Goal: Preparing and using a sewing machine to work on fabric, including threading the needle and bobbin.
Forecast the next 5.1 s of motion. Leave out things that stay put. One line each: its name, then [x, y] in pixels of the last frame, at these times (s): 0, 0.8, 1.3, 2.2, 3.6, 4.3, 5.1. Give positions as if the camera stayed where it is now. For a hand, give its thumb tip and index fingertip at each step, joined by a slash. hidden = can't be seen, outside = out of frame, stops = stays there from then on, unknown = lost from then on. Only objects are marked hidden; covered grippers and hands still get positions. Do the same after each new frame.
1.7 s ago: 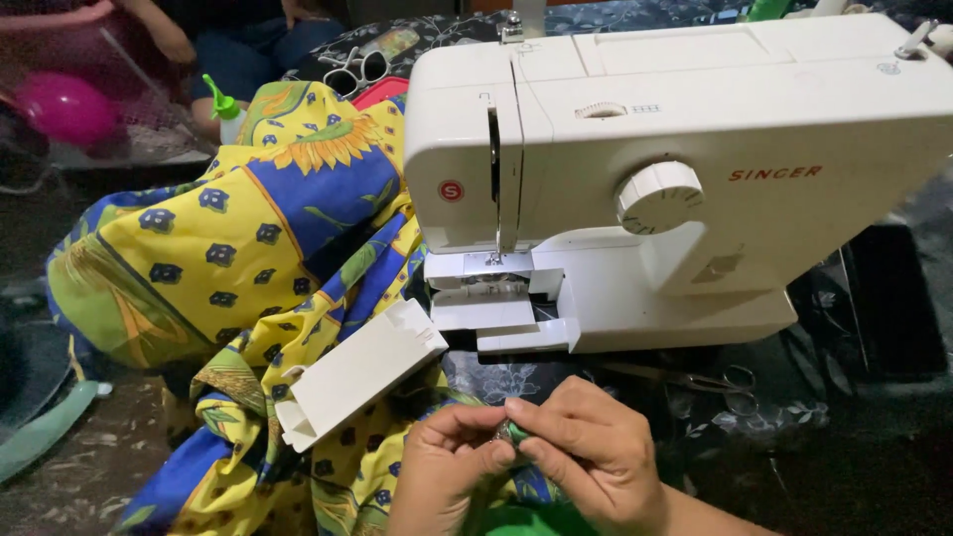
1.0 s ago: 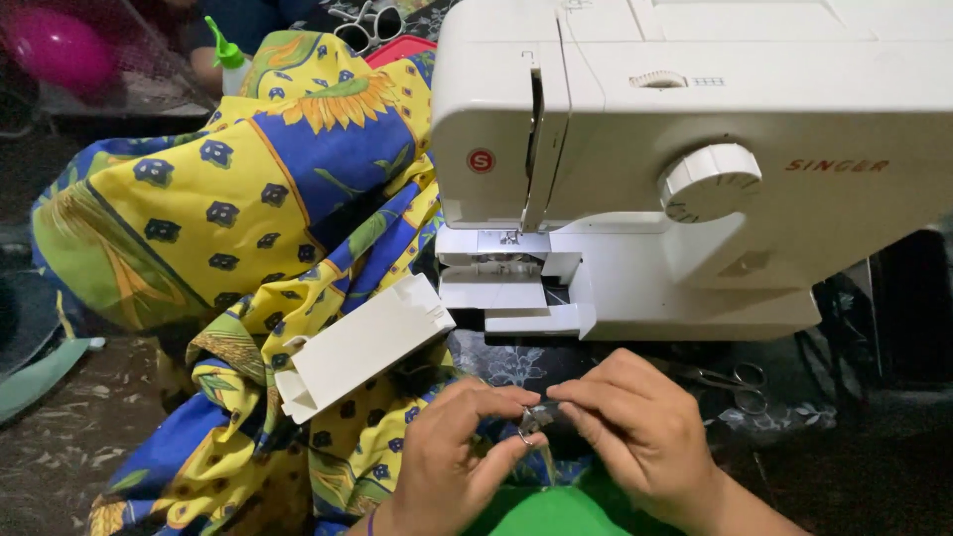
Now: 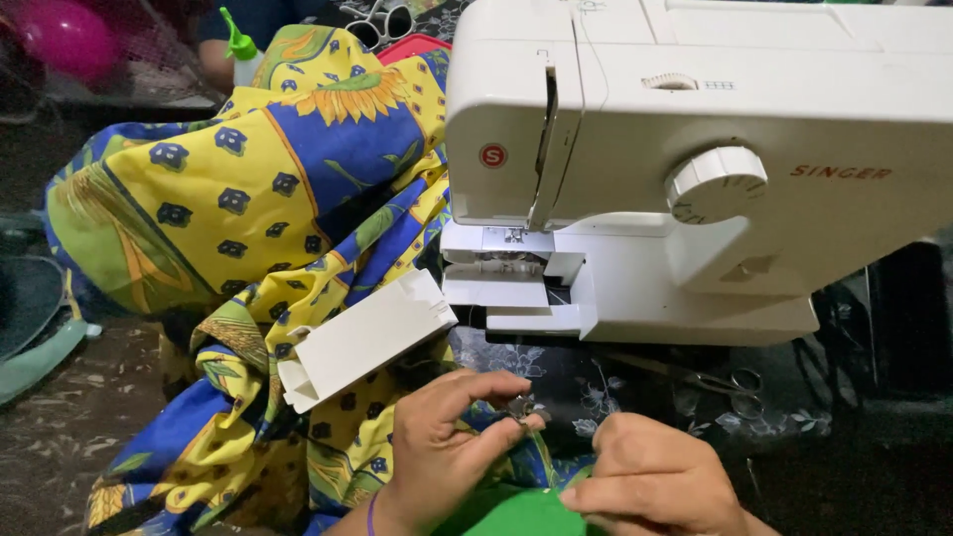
metal bobbin case with green bobbin: [520, 405] [522, 403] [524, 401] [539, 353] hidden hidden hidden
left hand: [529, 413]/[520, 387] [533, 390]/[523, 381] [546, 422]/[508, 413] [551, 370]/[537, 371] [501, 263]/[505, 272] [493, 270]/[502, 278] outside/[577, 534]
right hand: [582, 505]/[564, 499] [548, 497]/[547, 501] [567, 430]/[562, 388] [559, 366]/[553, 344] [604, 361]/[607, 337] [593, 368]/[592, 345] [578, 367]/[546, 281]

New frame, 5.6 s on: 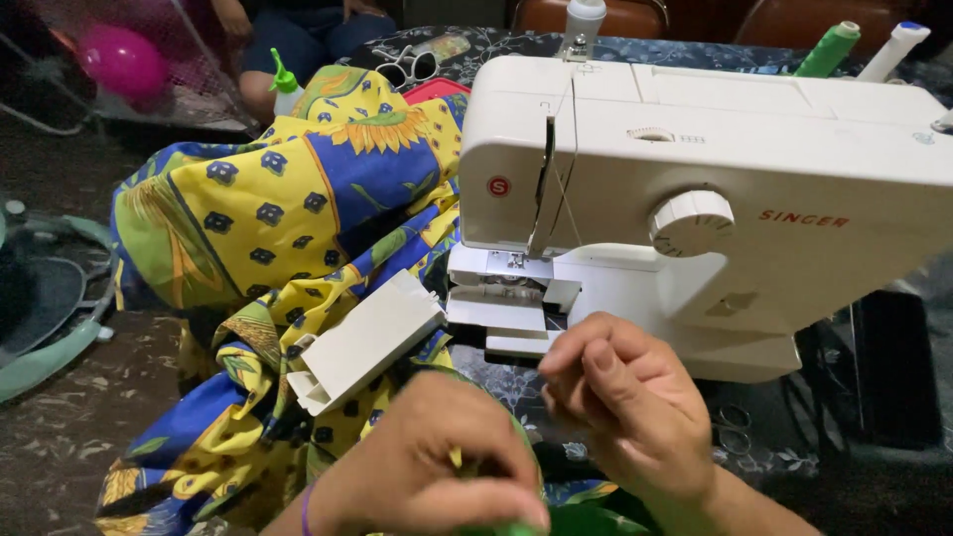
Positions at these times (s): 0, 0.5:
thin green needle thread: [569, 211] [568, 175]
left hand: [546, 492]/[530, 499] [549, 228]/[591, 219]
right hand: [596, 349]/[549, 366] [554, 411]/[524, 427]

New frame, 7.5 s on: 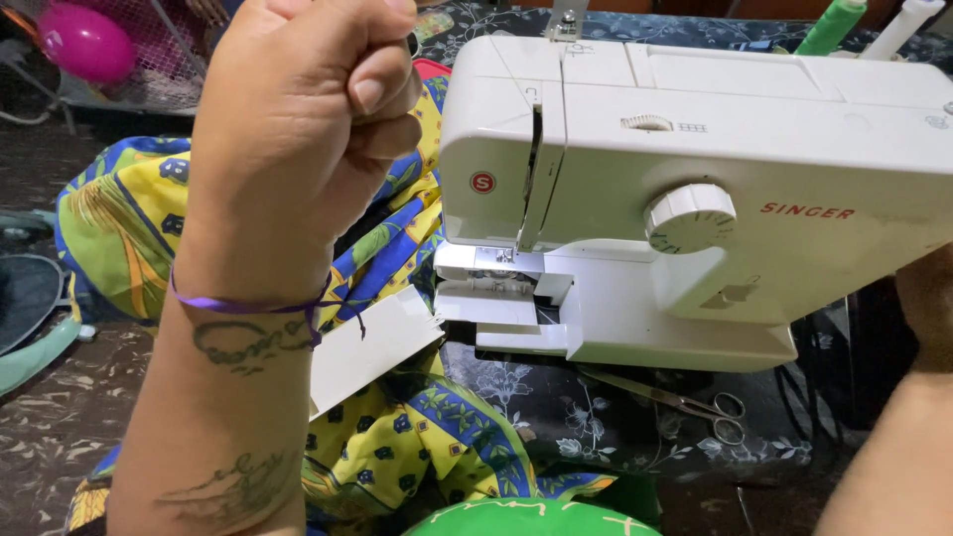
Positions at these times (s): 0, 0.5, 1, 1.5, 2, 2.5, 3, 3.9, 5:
thin green needle thread: [484, 63] [476, 99] [524, 277] [531, 321] [512, 259] [526, 261] [511, 259] [521, 265] [519, 260]
left hand: [412, 30]/[317, 60] [364, 129]/[420, 80] [470, 392]/[506, 332] [489, 390]/[526, 347] [454, 260]/[444, 292] [490, 265]/[469, 311] [477, 267]/[467, 302] [520, 284]/[507, 309] [523, 277]/[512, 286]

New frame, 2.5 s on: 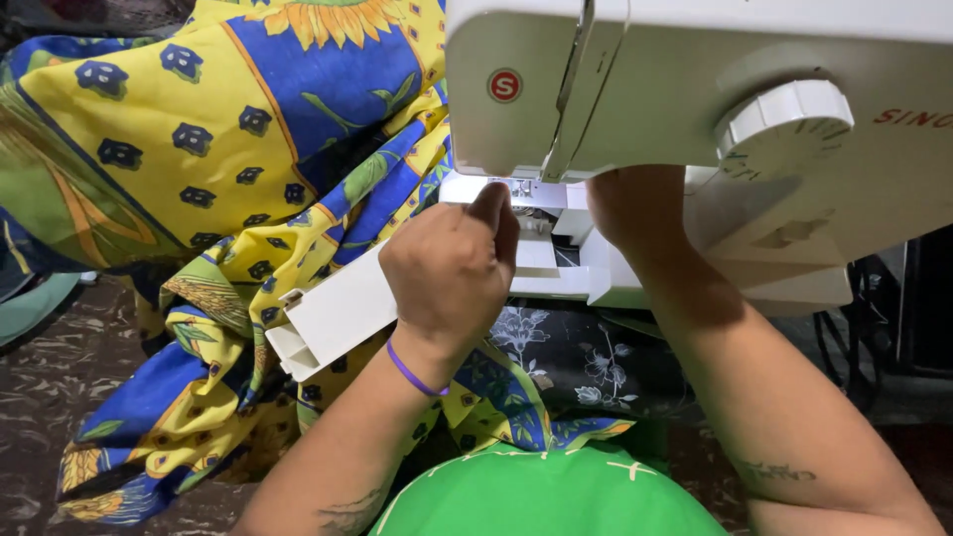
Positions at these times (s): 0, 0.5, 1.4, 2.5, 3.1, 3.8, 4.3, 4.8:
thin green needle thread: [543, 191] [527, 189] [539, 196] [537, 189] [528, 210] [522, 252] [519, 258] [545, 297]
left hand: [505, 195]/[480, 252] [488, 198]/[477, 240] [540, 218]/[524, 248] [543, 209]/[529, 220] [512, 229]/[495, 268] [484, 320]/[492, 336] [495, 325]/[495, 329] [537, 396]/[538, 388]
right hand: [582, 193]/[586, 197] [588, 156]/[594, 124] [577, 182]/[567, 177] [587, 189]/[586, 193] [544, 200]/[536, 203] [730, 240]/[741, 222] [951, 323]/[934, 315] [841, 345]/[801, 331]

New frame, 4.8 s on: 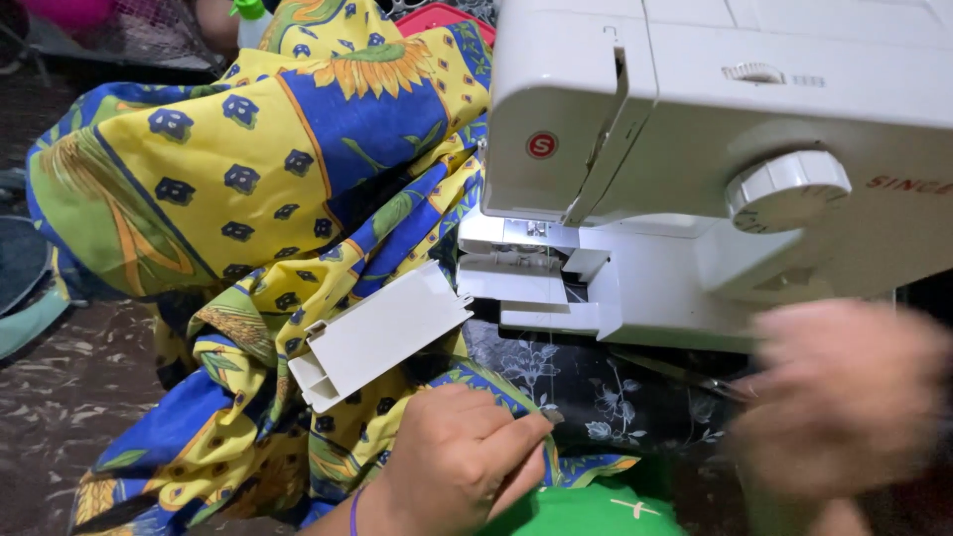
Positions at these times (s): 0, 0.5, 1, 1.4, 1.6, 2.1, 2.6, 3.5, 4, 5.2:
thin green needle thread: [552, 335] [540, 403] [550, 405] [556, 408] [549, 407] [552, 407] [540, 399] [542, 235] hidden hidden
left hand: [546, 434]/[547, 425] [526, 424]/[537, 425] [543, 429]/[546, 395] [551, 413]/[545, 406] [544, 405]/[537, 403] [553, 424]/[555, 402] [538, 402]/[535, 395] [526, 376]/[528, 347] [532, 385]/[535, 357] [532, 392]/[534, 357]
right hand: [835, 385]/[796, 370] [558, 431]/[552, 416] [562, 427]/[557, 415] [560, 428]/[558, 416] [559, 429]/[549, 413] [563, 426]/[556, 415] [548, 416]/[539, 407] [555, 239]/[549, 250] [549, 244]/[546, 275] [574, 243]/[578, 270]

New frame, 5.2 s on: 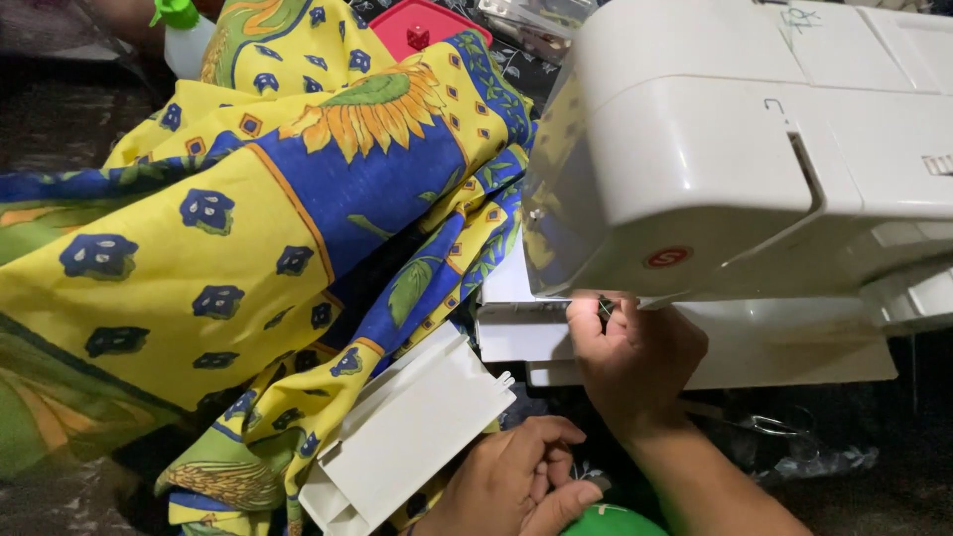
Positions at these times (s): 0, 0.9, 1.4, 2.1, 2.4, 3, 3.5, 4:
left hand: [591, 488]/[579, 434] [593, 491]/[580, 437] [594, 495]/[583, 440] [596, 492]/[585, 441] [626, 494]/[614, 475] [553, 313]/[568, 340] [551, 308]/[563, 314] [561, 306]/[559, 307]
right hand: [606, 292]/[616, 327] [606, 291]/[611, 315] [611, 294]/[616, 321] [615, 294]/[620, 331] [608, 292]/[620, 337] [583, 291]/[620, 339] [581, 294]/[591, 311] [564, 306]/[605, 333]

